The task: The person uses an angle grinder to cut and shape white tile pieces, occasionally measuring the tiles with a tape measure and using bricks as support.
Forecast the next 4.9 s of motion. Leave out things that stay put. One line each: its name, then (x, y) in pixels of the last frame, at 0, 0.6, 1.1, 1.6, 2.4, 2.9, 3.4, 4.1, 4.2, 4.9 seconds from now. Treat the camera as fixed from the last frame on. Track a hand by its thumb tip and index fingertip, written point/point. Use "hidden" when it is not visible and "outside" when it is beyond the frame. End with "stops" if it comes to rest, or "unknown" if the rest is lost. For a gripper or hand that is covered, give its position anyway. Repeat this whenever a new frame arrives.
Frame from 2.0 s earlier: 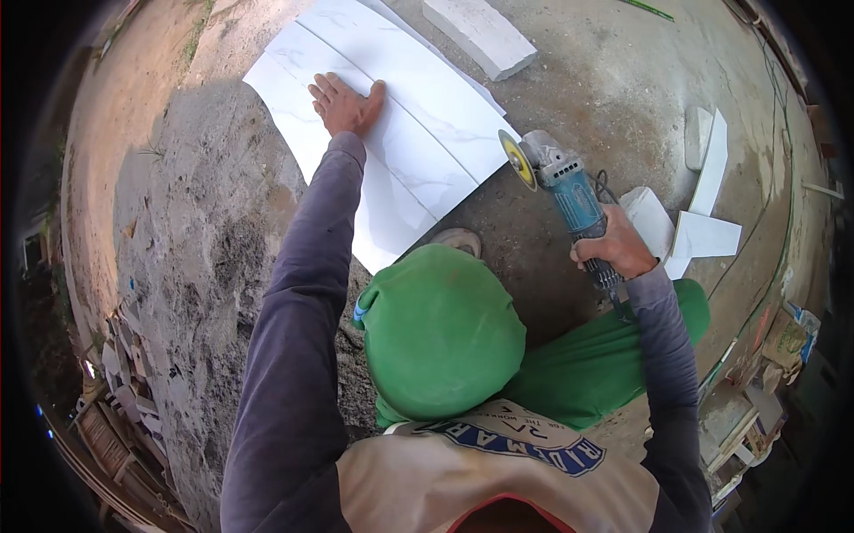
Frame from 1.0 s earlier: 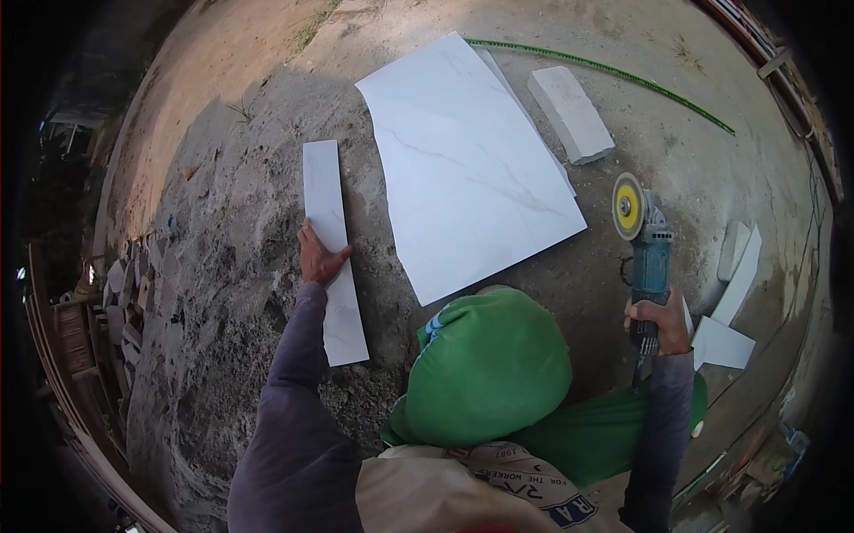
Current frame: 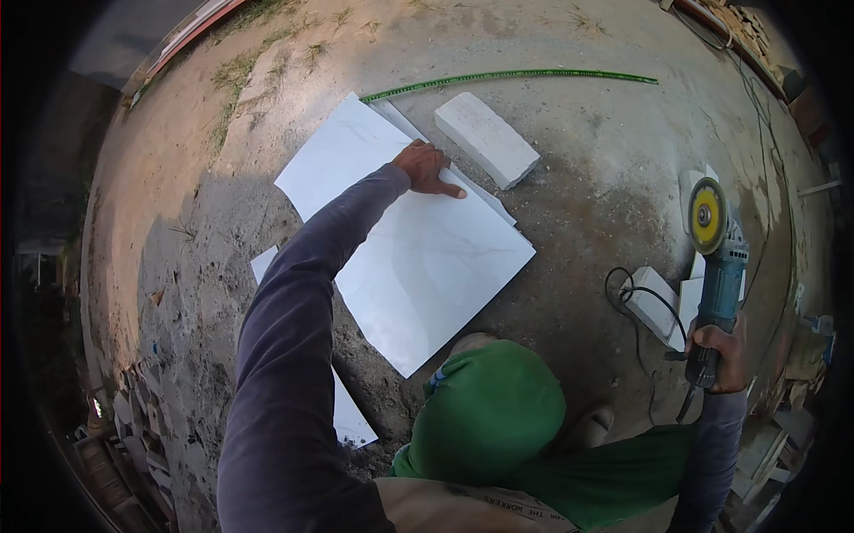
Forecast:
teal angle grinder: (721, 280) (773, 288) (754, 269) (739, 258) (718, 246) (674, 218) (498, 130) (374, 109) stops
large white marble tile: (407, 233) (401, 273) (322, 165) (384, 199) (450, 196) (445, 194) (443, 188) (435, 191) stops
left hand: (461, 192)/(441, 167) (412, 226)/(365, 171) (209, 61)/(207, 84) (274, 156)/(292, 168) (336, 196)/(357, 211) (362, 187)/(363, 210) (380, 195)/(373, 216) (385, 198)/(380, 218) stops
right hand: (703, 330)/(703, 311) (756, 339)/(747, 312) (743, 308)/(726, 309) (730, 297)/(720, 295) (709, 282)/(703, 282) (667, 258)/(662, 257) (505, 165)/(503, 166) (379, 129)/(384, 134) (374, 126)/(380, 131) (372, 128)/(378, 130)

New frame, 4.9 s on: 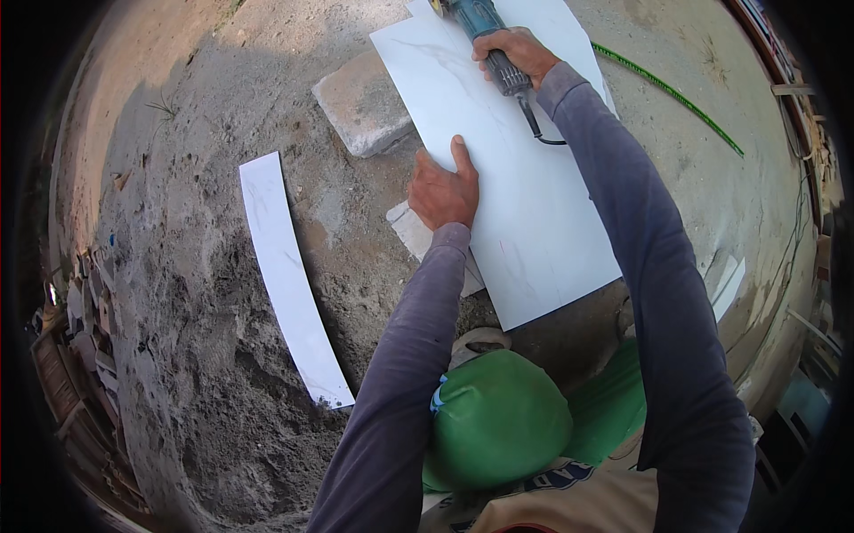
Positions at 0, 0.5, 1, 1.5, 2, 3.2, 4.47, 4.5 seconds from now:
teal angle grinder: (480, 21) (480, 20) (494, 23) (589, 82) (587, 94) (551, 113) (512, 67) (512, 67)
left hand: (458, 143)/(433, 159) (458, 142)/(433, 157) (461, 141)/(435, 158) (499, 382)/(521, 333) outside (475, 170)/(437, 173) stops
right hand: (476, 50)/(476, 54) (476, 50)/(476, 54) (492, 57)/(492, 63) (585, 130)/(583, 129) (578, 143)/(571, 139) (537, 104)/(536, 112) (492, 47)/(494, 54) (493, 48)/(495, 55)

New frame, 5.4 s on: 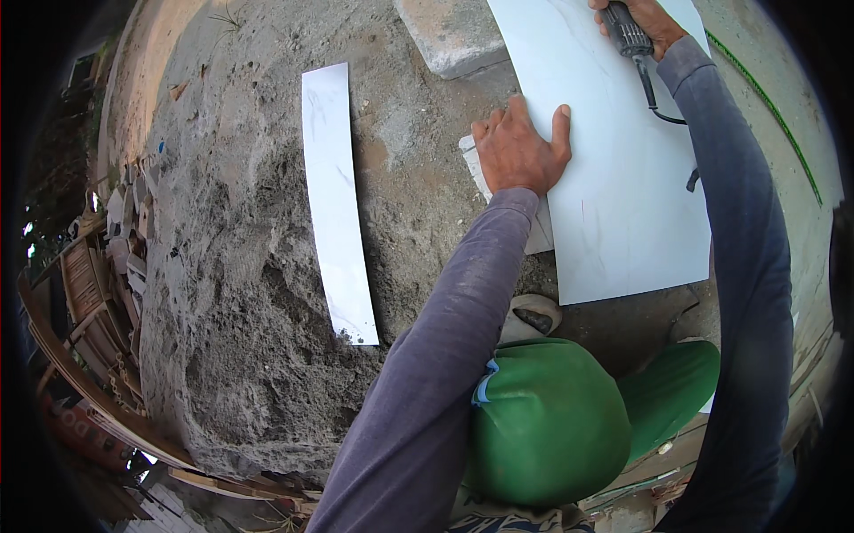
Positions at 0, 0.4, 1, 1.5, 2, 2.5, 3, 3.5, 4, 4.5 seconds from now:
teal angle grinder: (621, 21) (620, 22) (618, 19) (618, 19) (620, 27) (625, 33) (628, 42) (635, 54) (638, 66) (640, 78)
right hand: outside/(602, 3) outside/(602, 4) outside outside outside/(601, 7) (603, 11)/(605, 17) (608, 20)/(610, 28) (614, 33)/(614, 39) (617, 43)/(618, 48) (621, 56)/(621, 60)

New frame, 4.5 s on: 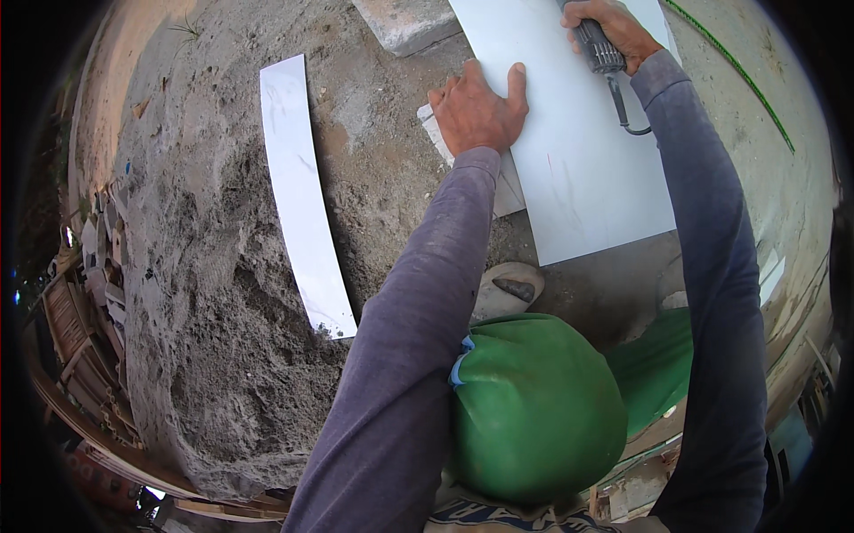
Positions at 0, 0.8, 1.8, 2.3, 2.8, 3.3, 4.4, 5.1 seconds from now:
teal angle grinder: (592, 35) (677, 89) (683, 168) (674, 147) (523, 29) outside outside outside
left hand: (520, 73)/(481, 83) (514, 71)/(466, 69) (706, 197)/(684, 170) (583, 74)/(551, 48) (513, 86)/(469, 66) (510, 88)/(466, 68) stops
right hand: (571, 15)/(572, 19) (660, 120)/(659, 115) (660, 243)/(662, 197) (638, 186)/(629, 172) (520, 44)/(532, 45) (498, 28)/(512, 28) outside outside

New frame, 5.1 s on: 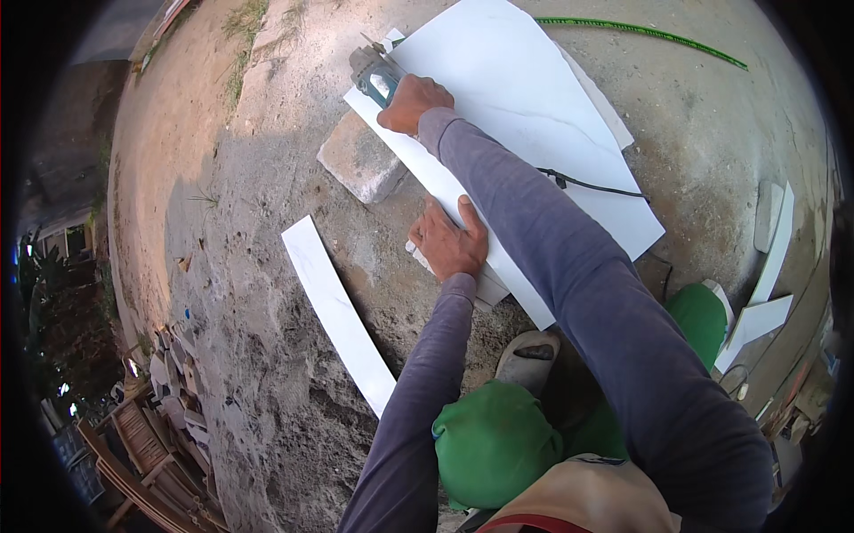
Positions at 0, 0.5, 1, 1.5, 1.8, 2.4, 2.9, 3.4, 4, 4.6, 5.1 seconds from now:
teal angle grinder: (384, 85) (396, 99) (407, 109) (417, 121) (422, 125) (426, 130) (433, 137) (440, 143) (448, 154) (457, 168) (467, 177)
right hand: (391, 118)/(406, 106) (409, 136)/(419, 125) (420, 146)/(434, 134) (433, 158)/(445, 145) (438, 162)/(450, 149) (441, 167)/(451, 156) (447, 178)/(457, 167) (456, 184)/(465, 175) (465, 196)/(475, 183) (464, 207)/(483, 192) (464, 215)/(490, 205)

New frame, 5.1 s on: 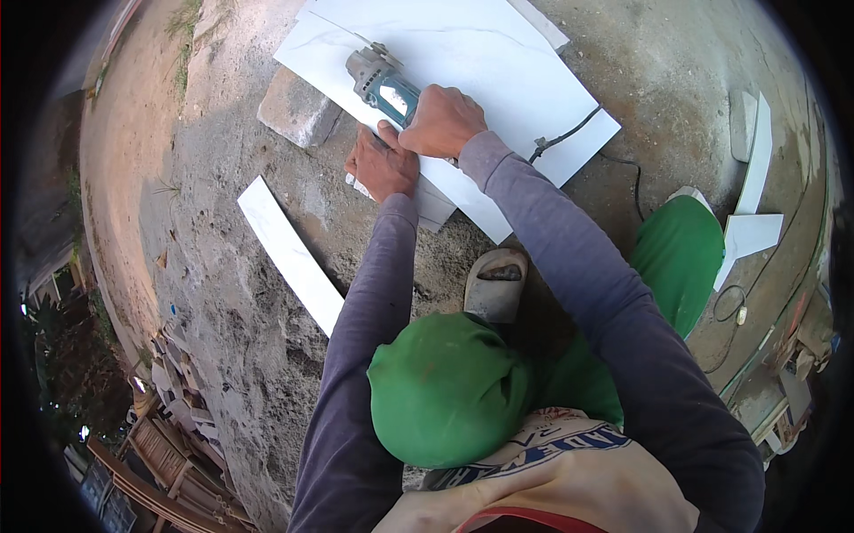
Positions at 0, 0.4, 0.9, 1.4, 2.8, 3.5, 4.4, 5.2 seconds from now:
teal angle grinder: (395, 99) (405, 105) (418, 116) (432, 124) (465, 157) (478, 168) (589, 180) (659, 171)
left hand: (389, 125)/(378, 131) (388, 123)/(376, 130) (384, 123)/(377, 130) (385, 123)/(375, 128) (381, 122)/(361, 118) (381, 122)/(361, 118) (382, 123)/(363, 125) (463, 275)/(434, 247)
right hand: (396, 134)/(426, 124) (424, 143)/(438, 133) (444, 152)/(454, 148) (458, 164)/(469, 159) (490, 200)/(499, 192) (497, 215)/(506, 200) (594, 234)/(609, 213) (653, 232)/(645, 215)

